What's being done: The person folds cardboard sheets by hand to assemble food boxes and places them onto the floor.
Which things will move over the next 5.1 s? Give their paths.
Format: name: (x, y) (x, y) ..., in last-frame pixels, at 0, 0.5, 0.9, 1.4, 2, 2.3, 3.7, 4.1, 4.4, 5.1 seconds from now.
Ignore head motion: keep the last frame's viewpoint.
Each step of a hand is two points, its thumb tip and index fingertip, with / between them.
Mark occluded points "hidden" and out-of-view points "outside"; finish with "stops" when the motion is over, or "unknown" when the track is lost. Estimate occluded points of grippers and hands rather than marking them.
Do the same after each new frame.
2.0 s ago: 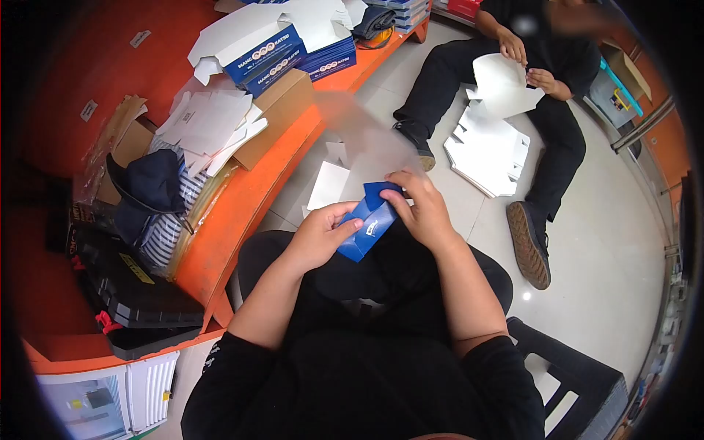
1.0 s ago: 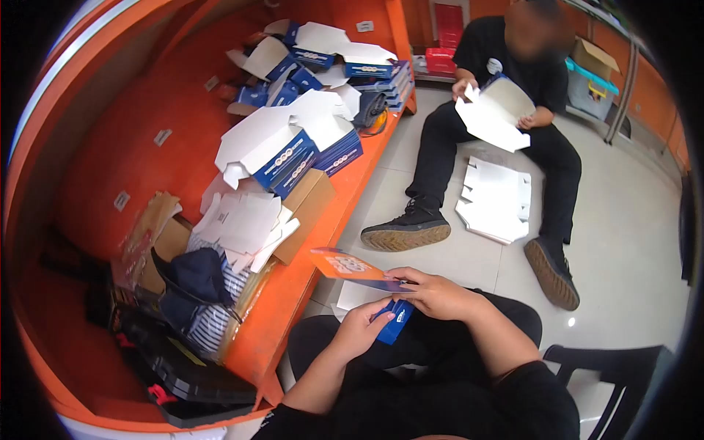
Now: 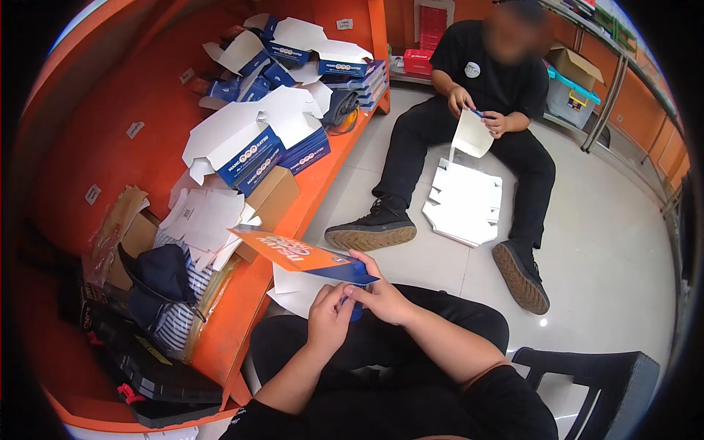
orange and blue cardboard food box: (310, 271) (298, 259) (296, 262) (291, 257) (301, 298) (303, 294) (316, 263) (351, 291) (307, 294) (333, 302)
left hand: (352, 300)/(350, 286) (348, 290)/(346, 276) (343, 296)/(340, 285) (346, 291)/(343, 277) (335, 290)/(340, 281) (346, 288)/(347, 282) (350, 293)/(355, 273) (349, 346)/(359, 330) (326, 314)/(322, 309) (352, 333)/(352, 326)
right hand: (347, 290)/(352, 253) (350, 288)/(351, 285) (350, 292)/(347, 288) (356, 286)/(360, 276) (347, 291)/(349, 281) (343, 289)/(343, 279) (367, 264)/(366, 237) (391, 235)/(380, 239) (356, 296)/(349, 270) (383, 289)/(380, 287)

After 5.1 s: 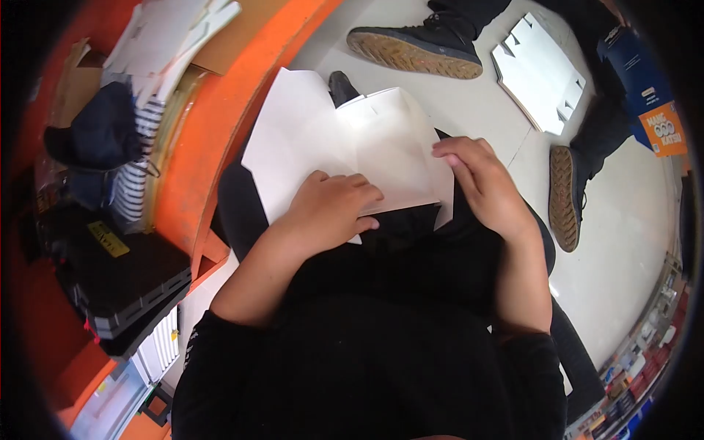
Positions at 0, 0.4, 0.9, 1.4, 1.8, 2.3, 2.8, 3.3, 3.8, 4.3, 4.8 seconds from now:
orange and blue cardboard food box: (352, 154) (339, 136) (388, 198) (442, 319) (493, 329) outside (329, 195) (372, 116) (444, 102) (553, 117) hidden
left hand: (374, 211)/(375, 198) (346, 181)/(351, 175) (386, 243)/(392, 238) (411, 332)/(420, 317) (439, 352)/(460, 335) (231, 265)/(137, 186) (249, 439)/(84, 213) (318, 312)/(155, 216) (339, 294)/(217, 175) (365, 347)/(260, 288) outside
right hand: (448, 161)/(443, 153) (420, 163)/(440, 156) (422, 254)/(437, 264) (442, 359)/(454, 358) (447, 356)/(484, 370) unknown

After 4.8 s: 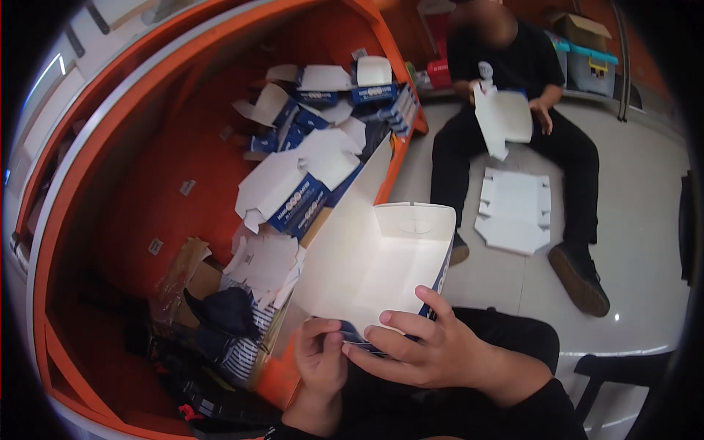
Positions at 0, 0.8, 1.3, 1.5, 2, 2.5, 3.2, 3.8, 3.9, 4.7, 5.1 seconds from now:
orange and blue cardboard food box: (374, 258) (363, 284) (375, 312) (380, 303) (368, 266) (377, 284) (366, 274) (388, 276) (368, 262) (423, 305) (416, 328)
left hand: (336, 335)/(329, 327) (329, 315)/(325, 312) (336, 324)/(332, 316) (338, 315)/(332, 305) (341, 290)/(335, 284) (342, 283)/(349, 275) (337, 276)/(338, 275) (367, 279)/(364, 275) (346, 278)/(353, 275) (368, 294)/(378, 286) (373, 310)/(372, 297)
right hand: (383, 359)/(357, 357) (543, 420)/outside (500, 419)/(402, 436) (499, 411)/(401, 426) (430, 320)/(360, 333) (395, 240)/(399, 249) (391, 263)/(396, 230) (393, 281)/(377, 262) (371, 314)/(356, 289) (450, 275)/(449, 275) (461, 302)/(460, 286)

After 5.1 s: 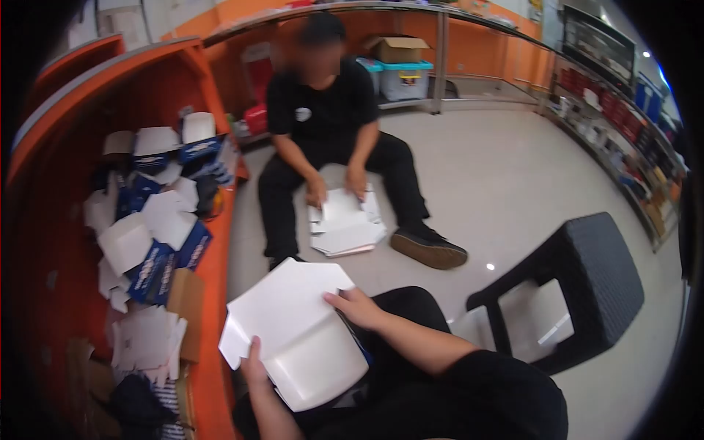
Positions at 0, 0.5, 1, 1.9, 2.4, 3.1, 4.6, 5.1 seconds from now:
orange and blue cardboard food box: (299, 335) (313, 349) (317, 355) (303, 357) (314, 358) (280, 326) (306, 364) (312, 364)
left hand: (256, 338)/(250, 329) (270, 366)/(250, 353) (269, 354)/(257, 340) (228, 371)/(239, 346) (266, 357)/(244, 348) (203, 350)/(216, 321) (256, 351)/(247, 347) (260, 360)/(258, 362)
right hand: (323, 294)/(316, 285) (335, 308)/(328, 300) (372, 312)/(328, 313) (337, 303)/(319, 310) (332, 317)/(316, 324) (294, 276)/(289, 285) (305, 307)/(300, 300) (305, 308)/(305, 315)

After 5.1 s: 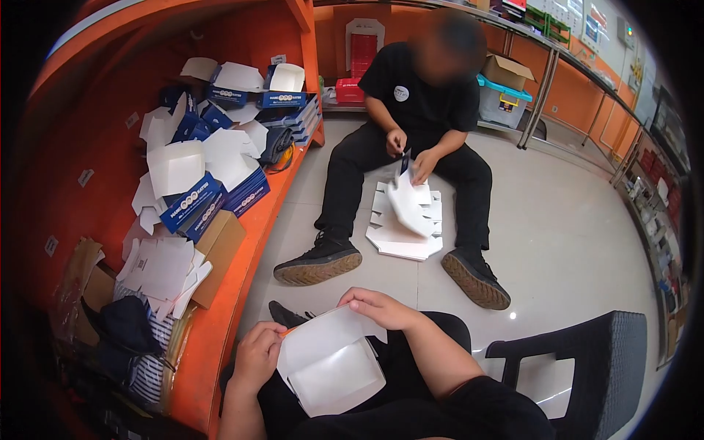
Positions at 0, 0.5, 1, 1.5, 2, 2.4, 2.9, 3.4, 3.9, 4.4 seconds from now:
orange and blue cardboard food box: (332, 363) (334, 368) (337, 366) (321, 368) (262, 386) (227, 389) (234, 397) (233, 403) (223, 407) (232, 393)
left hand: (279, 339)/(277, 341) (282, 346)/(279, 349) (284, 344)/(290, 339) (295, 347)/(288, 331) (206, 390)/(206, 378) (201, 416)/(190, 396) (211, 417)/(190, 399) (206, 413)/(192, 395) (202, 432)/(188, 403) (216, 423)/(188, 394)
right hand: (349, 304)/(345, 310) (347, 313)/(342, 322) (348, 319)/(345, 322) (332, 333)/(330, 324) (319, 338)/(307, 325) (272, 362)/(251, 355) (260, 381)/(246, 357) (267, 396)/(248, 365) (269, 419)/(251, 367) (267, 395)/(263, 356)

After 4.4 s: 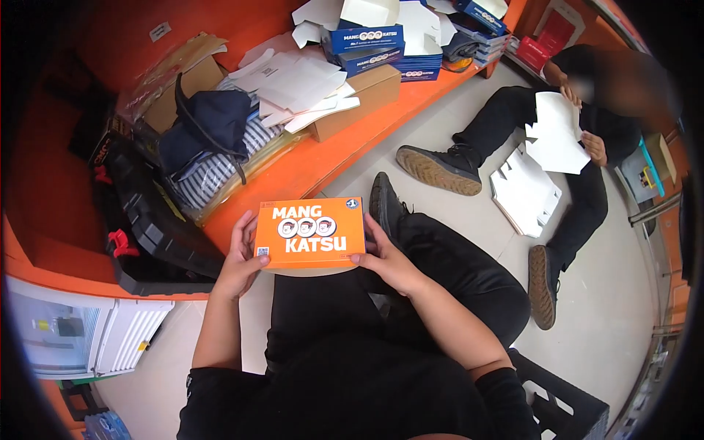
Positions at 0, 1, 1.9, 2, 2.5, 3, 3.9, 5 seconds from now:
orange and blue cardboard food box: (311, 234) (441, 173) (482, 187) (489, 196) (481, 188) (475, 192) (493, 210) (578, 269)
left hand: (270, 258)/(253, 212) (405, 218)/(364, 170) (476, 231)/(411, 163) (488, 239)/(421, 170) (477, 233)/(431, 179) (473, 239)/(426, 174) (474, 218)/(440, 165) (444, 262)/(445, 250)
right hand: (351, 256)/(366, 215) (490, 186)/(500, 168) (504, 214)/(537, 190) (505, 222)/(541, 198) (500, 215)/(527, 183) (501, 212)/(512, 194) (525, 205)/(519, 177) (587, 283)/(592, 277)

